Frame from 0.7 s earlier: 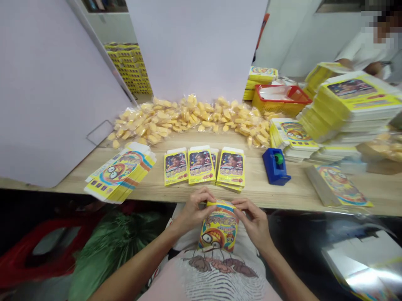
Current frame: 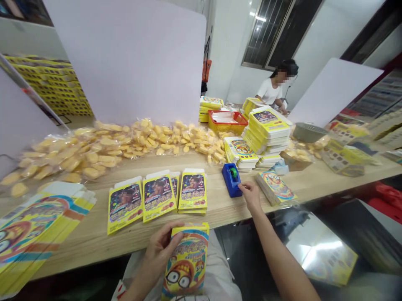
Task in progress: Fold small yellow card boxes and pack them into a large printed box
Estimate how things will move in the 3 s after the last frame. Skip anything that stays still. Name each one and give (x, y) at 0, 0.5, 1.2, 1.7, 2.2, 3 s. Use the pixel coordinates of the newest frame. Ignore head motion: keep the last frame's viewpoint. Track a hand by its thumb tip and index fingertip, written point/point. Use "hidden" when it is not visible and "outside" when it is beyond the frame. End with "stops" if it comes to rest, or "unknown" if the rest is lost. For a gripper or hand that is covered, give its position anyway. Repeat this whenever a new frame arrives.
large yellow printed cartoon box: (187, 262) (168, 252) (168, 269) (171, 272) (113, 264) hidden
left hand: (182, 232)/(183, 224) (178, 214)/(181, 209) (196, 230)/(198, 229) (193, 243)/(199, 238) (26, 294)/(64, 237) (123, 208)/(127, 195)
right hand: (239, 182)/(240, 186) (242, 193)/(241, 198) (195, 233)/(204, 237) (196, 246)/(201, 245) (153, 255)/(149, 247) (198, 190)/(201, 185)

